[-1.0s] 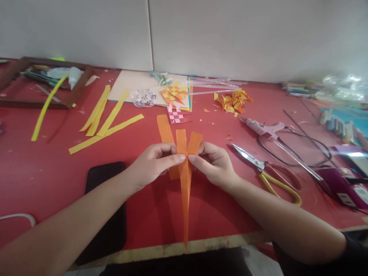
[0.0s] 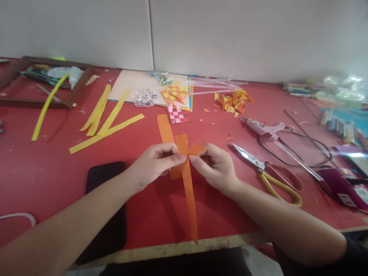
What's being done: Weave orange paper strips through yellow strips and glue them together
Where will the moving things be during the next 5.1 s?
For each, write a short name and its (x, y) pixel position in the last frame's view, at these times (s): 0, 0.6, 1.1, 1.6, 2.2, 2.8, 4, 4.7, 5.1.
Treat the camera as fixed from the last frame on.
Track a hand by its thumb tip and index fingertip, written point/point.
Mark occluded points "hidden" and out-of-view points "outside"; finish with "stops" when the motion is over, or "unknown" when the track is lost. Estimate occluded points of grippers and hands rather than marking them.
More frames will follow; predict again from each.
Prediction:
orange paper strip pair: (187, 176) (184, 177) (187, 175) (187, 173) (188, 170) (193, 166) (188, 166) (188, 165) (189, 162)
left hand: (187, 156)/(178, 164) (187, 156)/(189, 164) (186, 155)/(182, 166) (185, 155)/(180, 165) (188, 160)/(186, 169) (188, 157)/(182, 171) (191, 163)/(188, 167) (187, 157)/(188, 164) (185, 150)/(179, 168)
right hand: (190, 156)/(197, 164) (189, 161)/(190, 166) (193, 155)/(193, 161) (193, 159)/(190, 162) (192, 159)/(189, 164) (193, 150)/(196, 161) (193, 155)/(192, 162) (191, 159)/(198, 164) (193, 152)/(199, 160)

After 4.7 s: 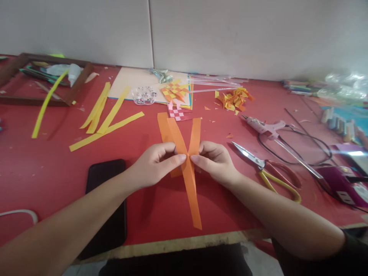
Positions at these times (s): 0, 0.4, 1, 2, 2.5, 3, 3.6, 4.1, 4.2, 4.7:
orange paper strip pair: (188, 163) (189, 159) (189, 159) (188, 158) (187, 154) (188, 154) (187, 151) (184, 149) stops
left hand: (187, 155)/(188, 161) (185, 148)/(179, 166) (188, 158)/(194, 159) (187, 159)/(188, 166) (190, 162)/(190, 166) (188, 158)/(188, 161) (190, 158)/(183, 168) (181, 143)/(179, 163) (187, 152)/(183, 168) (186, 152)/(185, 161)
right hand: (191, 157)/(198, 162) (193, 150)/(199, 158) (190, 155)/(193, 163) (192, 154)/(195, 162) (192, 151)/(194, 159) (193, 154)/(196, 162) (191, 155)/(195, 164) (193, 148)/(199, 159) (192, 147)/(199, 159) (191, 151)/(198, 162)

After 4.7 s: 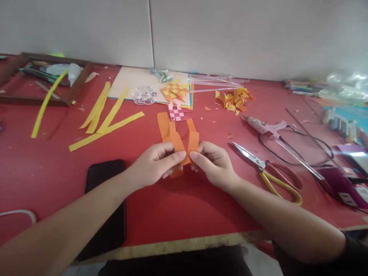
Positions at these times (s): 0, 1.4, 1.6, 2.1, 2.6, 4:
orange paper strip pair: (183, 149) (193, 143) (187, 147) (161, 137) (145, 142) (145, 131)
wide orange paper strip: (167, 136) (167, 136) (167, 136) (175, 154) (175, 150) (176, 156)
left hand: (186, 152)/(185, 162) (194, 170)/(185, 173) (190, 163)/(178, 159) (167, 142)/(160, 130) (142, 139)/(133, 115) (176, 153)/(172, 152)
right hand: (191, 152)/(198, 163) (189, 149)/(185, 151) (183, 153)/(179, 150) (178, 161)/(169, 147) (179, 157)/(182, 146) (181, 161)/(177, 160)

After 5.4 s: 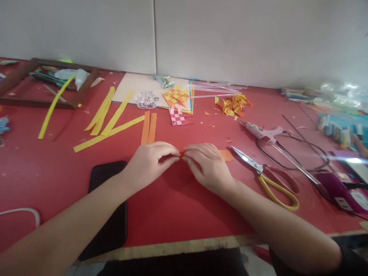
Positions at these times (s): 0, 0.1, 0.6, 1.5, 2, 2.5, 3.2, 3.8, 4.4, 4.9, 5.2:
wide orange paper strip: (184, 154) (187, 153) (189, 137) (222, 138) (222, 139) (219, 137) (219, 140) (219, 137) (208, 136) (219, 129) (209, 136)
left hand: (178, 158)/(179, 158) (177, 156)/(178, 157) (174, 135)/(166, 136) (188, 152)/(182, 143) (189, 150)/(184, 147) (188, 150)/(183, 147) (188, 153)/(181, 147) (189, 153)/(185, 141) (187, 151)/(183, 145) (191, 153)/(184, 155) (189, 153)/(180, 148)
right hand: (187, 157)/(184, 156) (188, 157)/(187, 154) (185, 168)/(183, 165) (189, 149)/(188, 150) (191, 147)/(188, 148) (192, 145)/(189, 149) (189, 148)/(188, 152) (192, 145)/(192, 149) (194, 142)/(196, 150) (188, 150)/(189, 154) (194, 142)/(194, 151)

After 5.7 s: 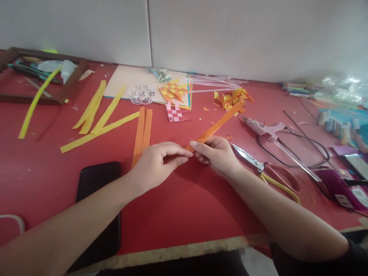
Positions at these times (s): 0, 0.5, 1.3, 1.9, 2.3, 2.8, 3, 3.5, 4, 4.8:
wide orange paper strip: (206, 135) (206, 136) (202, 140) (197, 151) (191, 163) (192, 167) (190, 163) (188, 171) (183, 177) (183, 183)
left hand: (187, 157)/(193, 156) (188, 159)/(192, 158) (189, 164)/(195, 157) (195, 177)/(198, 162) (192, 177)/(203, 166) (192, 180)/(204, 166) (192, 175)/(202, 160) (195, 167)/(196, 161) (188, 167)/(198, 158) (189, 174)/(202, 161)
right hand: (190, 142)/(191, 150) (194, 144)/(194, 149) (202, 134)/(206, 141) (206, 129)/(214, 141) (198, 137)/(209, 146) (214, 121)/(222, 132) (222, 114)/(217, 124) (192, 141)/(200, 152) (196, 139)/(206, 147) (194, 142)/(206, 152)

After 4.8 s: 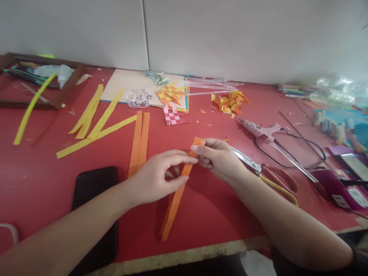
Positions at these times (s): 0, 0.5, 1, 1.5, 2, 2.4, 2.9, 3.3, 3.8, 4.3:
wide orange paper strip: (181, 187) (181, 190) (184, 185) (207, 193) (209, 200) (202, 187) (186, 163) (170, 147) (151, 135) (186, 193)
left hand: (187, 177)/(200, 165) (187, 176)/(198, 159) (191, 174)/(197, 157) (188, 158)/(184, 161) (187, 163)/(183, 169) (182, 152)/(178, 158) (180, 144)/(170, 149) (167, 131)/(160, 139) (140, 118)/(132, 133) (196, 183)/(186, 171)
right hand: (191, 146)/(203, 155) (194, 154)/(201, 154) (198, 138)/(198, 141) (186, 161)/(191, 163) (185, 158)/(188, 162) (187, 158)/(189, 161) (186, 159)/(189, 161) (188, 157)/(190, 160) (204, 142)/(208, 145) (187, 153)/(179, 157)

